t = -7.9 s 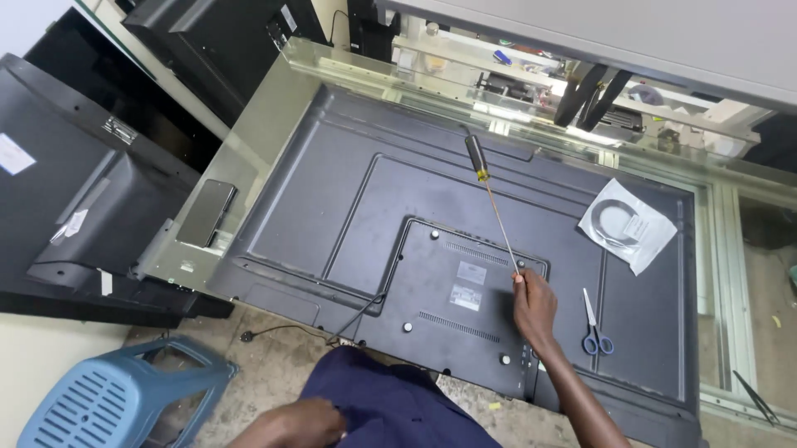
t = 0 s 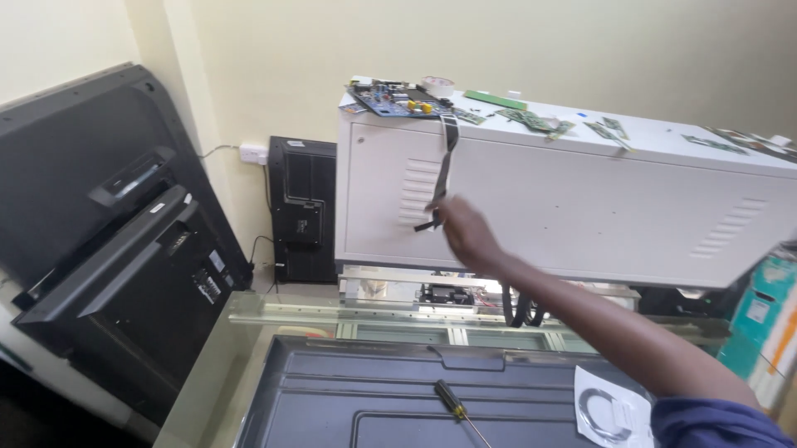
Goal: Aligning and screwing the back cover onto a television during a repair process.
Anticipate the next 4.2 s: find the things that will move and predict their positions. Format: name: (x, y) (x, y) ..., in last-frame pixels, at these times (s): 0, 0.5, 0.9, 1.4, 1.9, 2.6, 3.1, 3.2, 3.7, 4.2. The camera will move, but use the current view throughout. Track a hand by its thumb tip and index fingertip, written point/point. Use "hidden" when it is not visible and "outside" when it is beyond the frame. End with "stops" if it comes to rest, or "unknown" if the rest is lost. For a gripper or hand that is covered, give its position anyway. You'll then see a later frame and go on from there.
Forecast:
long screwdriver with black and yellow handle: (473, 427) (473, 427) (473, 427) (473, 427) (467, 435) outside outside outside outside outside
right hand: (449, 222)/(432, 205) outside outside outside outside outside outside outside outside outside

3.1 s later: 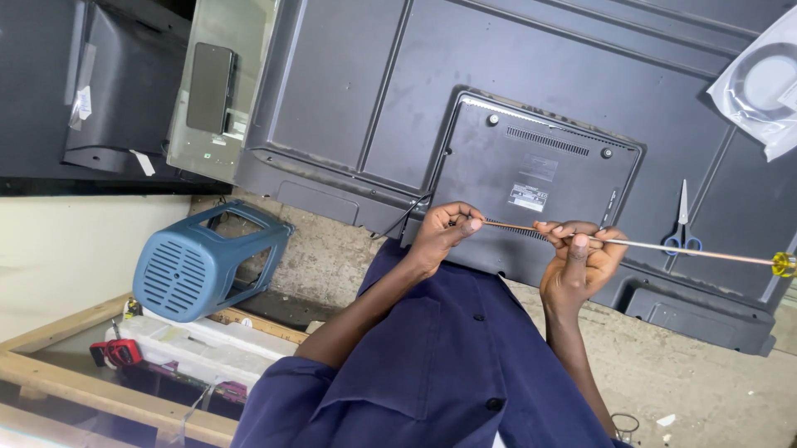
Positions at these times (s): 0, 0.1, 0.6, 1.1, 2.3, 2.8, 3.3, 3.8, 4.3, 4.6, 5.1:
long screwdriver with black and yellow handle: (691, 251) (691, 249) (694, 251) (681, 256) (689, 205) (700, 212) (766, 276) outside (788, 421) (775, 436) (754, 356)
left hand: (481, 223)/(482, 217) (479, 223)/(481, 217) (477, 219)/(478, 215) (479, 210)/(483, 197) (496, 173)/(471, 173) (497, 170)/(471, 174) (509, 169)/(486, 173) (520, 205)/(538, 202) (594, 306)/(609, 272) (587, 297)/(610, 275) (594, 295)/(605, 277)
right hand: (586, 235)/(601, 233) (585, 234)/(600, 232) (576, 230)/(591, 231) (576, 221)/(589, 226) (601, 155)/(622, 167) (614, 162)/(635, 173) (681, 214)/(700, 228) (761, 319)/(772, 337) (763, 375)/(769, 391) (746, 384)/(753, 402) (736, 296)/(734, 307)

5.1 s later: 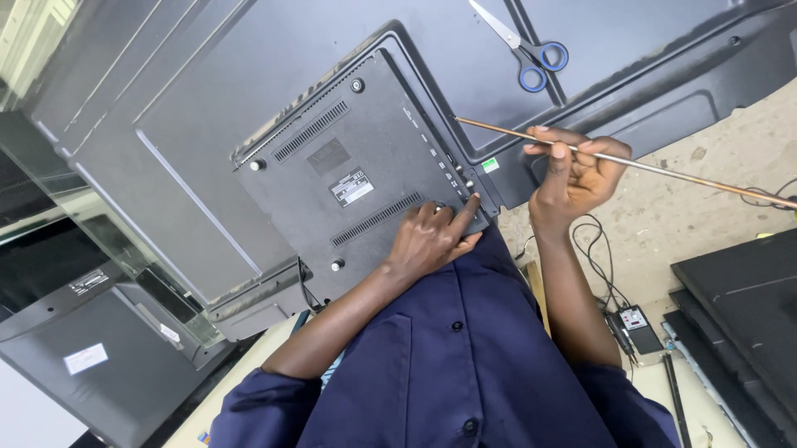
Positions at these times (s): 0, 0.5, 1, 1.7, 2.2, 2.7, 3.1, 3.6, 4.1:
long screwdriver with black and yellow handle: (679, 175) (661, 172) (656, 174) (671, 152) (619, 180) (595, 65) outside (576, 10) (576, 10)
black vented TV back cover: (350, 180) (350, 180) (350, 180) (350, 180) (350, 180) (350, 180) (350, 180) (350, 180) (374, 168)
bunch of small black screws: hidden hidden hidden hidden (361, 276) (272, 268) (212, 262) (156, 256) (164, 266)
left hand: (478, 232)/(477, 200) (480, 230)/(478, 200) (479, 232)/(477, 202) (395, 237)/(412, 228) (336, 257)/(374, 262) (189, 242)/(199, 245) (181, 240)/(184, 244) (159, 264)/(162, 258) (304, 328)/(271, 294)
right hand: (565, 146)/(587, 151) (564, 132)/(581, 139) (557, 131)/(572, 136) (534, 161)/(557, 161) (431, 274)/(460, 268) (462, 175)/(459, 171) (468, 63)/(478, 53) (387, 191)/(394, 152) (423, 267)/(404, 217)

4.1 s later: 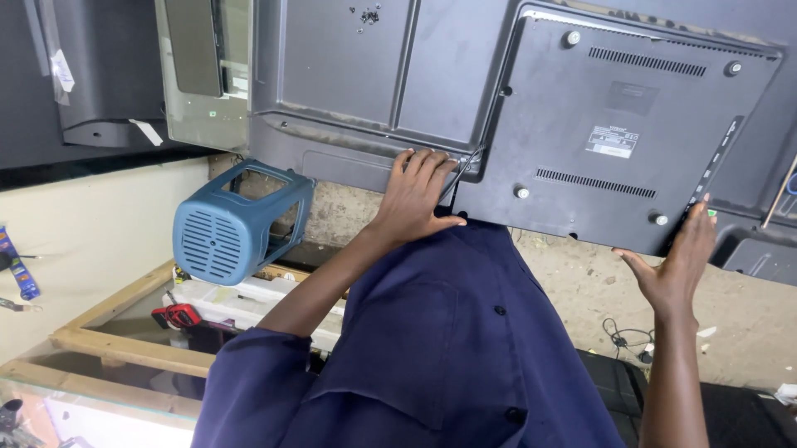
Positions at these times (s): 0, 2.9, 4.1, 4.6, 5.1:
black vented TV back cover: (615, 134) (566, 174) (622, 128) (624, 119) (622, 127)
right hand: (617, 251)/(700, 209) (605, 248)/(674, 246) (627, 181)/(731, 142) (625, 170)/(729, 128) (627, 163)/(733, 121)

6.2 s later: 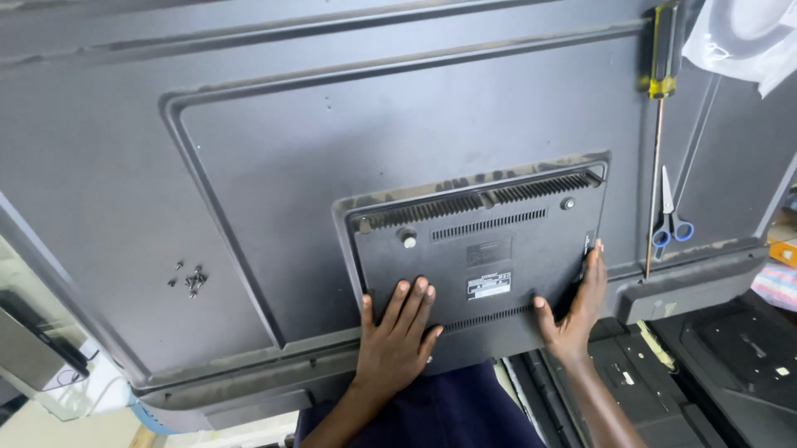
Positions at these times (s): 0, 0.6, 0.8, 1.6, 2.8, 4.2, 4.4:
black vented TV back cover: (483, 274) (493, 276) (500, 275) (525, 277) (530, 290) (515, 313) (514, 311)
left hand: (440, 329)/(431, 289) (446, 329)/(434, 291) (449, 329)/(436, 290) (478, 330)/(466, 293) (475, 335)/(465, 299) (482, 360)/(487, 336) (478, 357)/(482, 334)
right hand: (540, 298)/(597, 253) (581, 287)/(615, 254) (612, 294)/(627, 264) (600, 333)/(620, 328) (574, 337)/(588, 317) (454, 368)/(464, 324) (479, 336)/(475, 306)

